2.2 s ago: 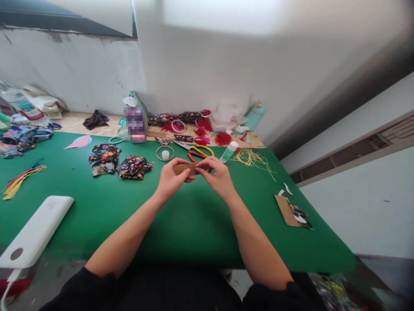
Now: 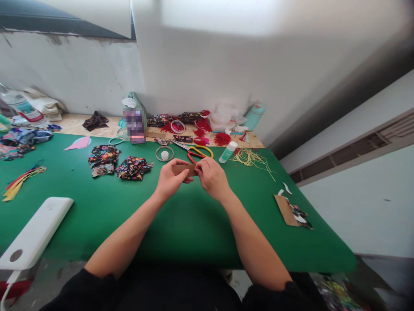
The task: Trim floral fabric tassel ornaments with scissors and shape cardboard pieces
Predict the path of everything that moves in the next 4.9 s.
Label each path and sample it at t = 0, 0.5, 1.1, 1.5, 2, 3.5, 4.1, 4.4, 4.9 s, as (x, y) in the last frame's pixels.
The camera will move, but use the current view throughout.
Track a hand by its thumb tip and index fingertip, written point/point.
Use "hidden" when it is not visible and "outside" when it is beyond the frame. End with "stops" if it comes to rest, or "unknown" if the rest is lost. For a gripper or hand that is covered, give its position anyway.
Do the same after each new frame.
small brown cardboard strip: (184, 170) (185, 170) (184, 169) (184, 170) (170, 158) (181, 164) stops
left hand: (192, 170)/(188, 165) (191, 169)/(186, 164) (191, 168)/(185, 164) (190, 170)/(185, 165) (172, 159)/(167, 155) (182, 164)/(177, 158) stops
right hand: (198, 167)/(194, 170) (198, 169)/(196, 173) (197, 170)/(194, 171) (196, 170)/(193, 172) (198, 170)/(195, 173) (205, 165)/(202, 164) (210, 164)/(204, 165) (209, 165)/(203, 164) (206, 164)/(207, 161)

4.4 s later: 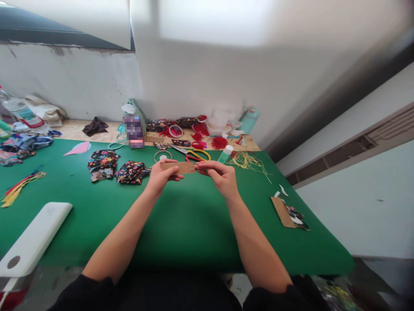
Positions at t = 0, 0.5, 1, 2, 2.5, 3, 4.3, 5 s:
right hand: (206, 169)/(200, 168) (202, 167)/(203, 165) (199, 170)/(200, 164) (198, 167)/(195, 170) (196, 170)/(194, 169) (193, 172)/(190, 172) (193, 172)/(191, 175) (203, 163)/(202, 163)

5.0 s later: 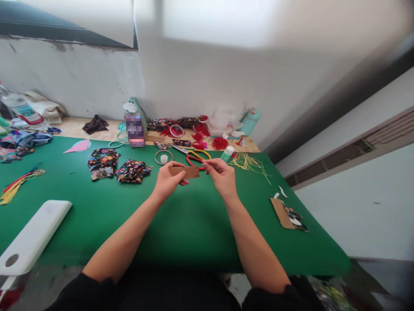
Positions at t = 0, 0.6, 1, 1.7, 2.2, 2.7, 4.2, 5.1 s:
right hand: (204, 163)/(203, 163) (204, 164)/(206, 163) (204, 166)/(203, 166) (209, 167)/(204, 169) (204, 164)/(204, 161) (197, 170)/(195, 170) (212, 162)/(210, 165) (200, 167)/(198, 169)

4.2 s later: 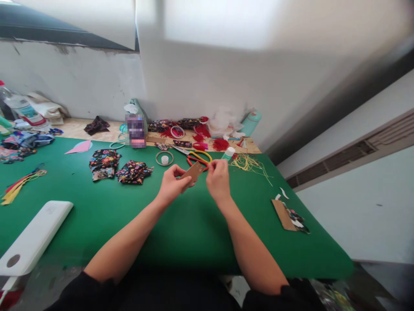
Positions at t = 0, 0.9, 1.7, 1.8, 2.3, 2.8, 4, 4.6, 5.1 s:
left hand: (195, 176)/(183, 175) (194, 175)/(182, 173) (197, 176)/(186, 175) (197, 176)/(186, 175) (188, 170)/(178, 170) (192, 171)/(179, 171) (194, 172)/(180, 172) (197, 175)/(183, 174) (199, 181)/(187, 180)
right hand: (213, 163)/(210, 166) (201, 168)/(199, 170) (207, 167)/(203, 170) (207, 168)/(203, 170) (205, 166)/(204, 167) (204, 165)/(207, 167) (203, 166)/(204, 164) (202, 168)/(198, 171) (222, 161)/(217, 163)

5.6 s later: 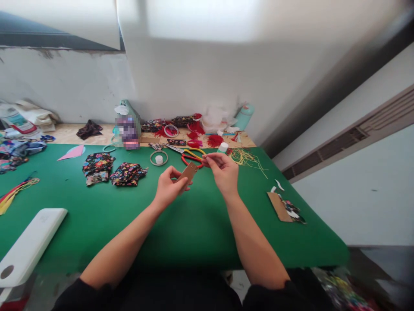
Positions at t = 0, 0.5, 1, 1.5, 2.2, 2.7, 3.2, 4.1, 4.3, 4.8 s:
small brown cardboard strip: (187, 176) (185, 175) (185, 174) (185, 173) (184, 173) (184, 173) stops
left hand: (191, 176)/(179, 177) (190, 175)/(177, 176) (190, 174)/(177, 176) (190, 174)/(177, 175) (188, 172)/(177, 171) (187, 173)/(177, 172) (182, 172)/(175, 172) stops
right hand: (207, 157)/(207, 155) (203, 158)/(205, 158) (204, 159)/(210, 158) (200, 161)/(205, 162) (195, 165)/(196, 165) (195, 166)/(192, 168) (192, 167)/(191, 169) (196, 166)/(192, 166) (196, 166)/(194, 166) (193, 168)/(190, 170)

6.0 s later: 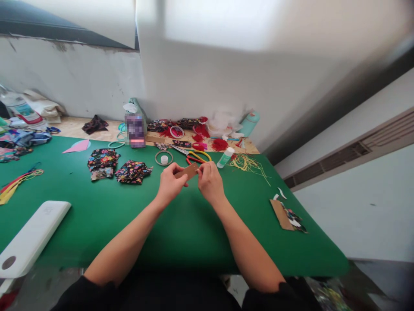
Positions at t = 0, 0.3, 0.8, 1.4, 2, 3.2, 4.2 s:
small brown cardboard strip: (188, 173) (188, 173) (191, 175) (190, 173) (190, 173) (193, 180) (191, 176)
left hand: (187, 176)/(183, 173) (187, 179)/(185, 175) (191, 177)/(186, 175) (193, 175)/(187, 168) (193, 176)/(190, 171) (192, 185)/(195, 179) (191, 180)/(191, 174)
right hand: (200, 169)/(198, 171) (205, 166)/(202, 169) (212, 161)/(213, 160) (212, 164)/(208, 163) (203, 168)/(200, 170) (218, 159)/(218, 160) (215, 164)/(211, 160)

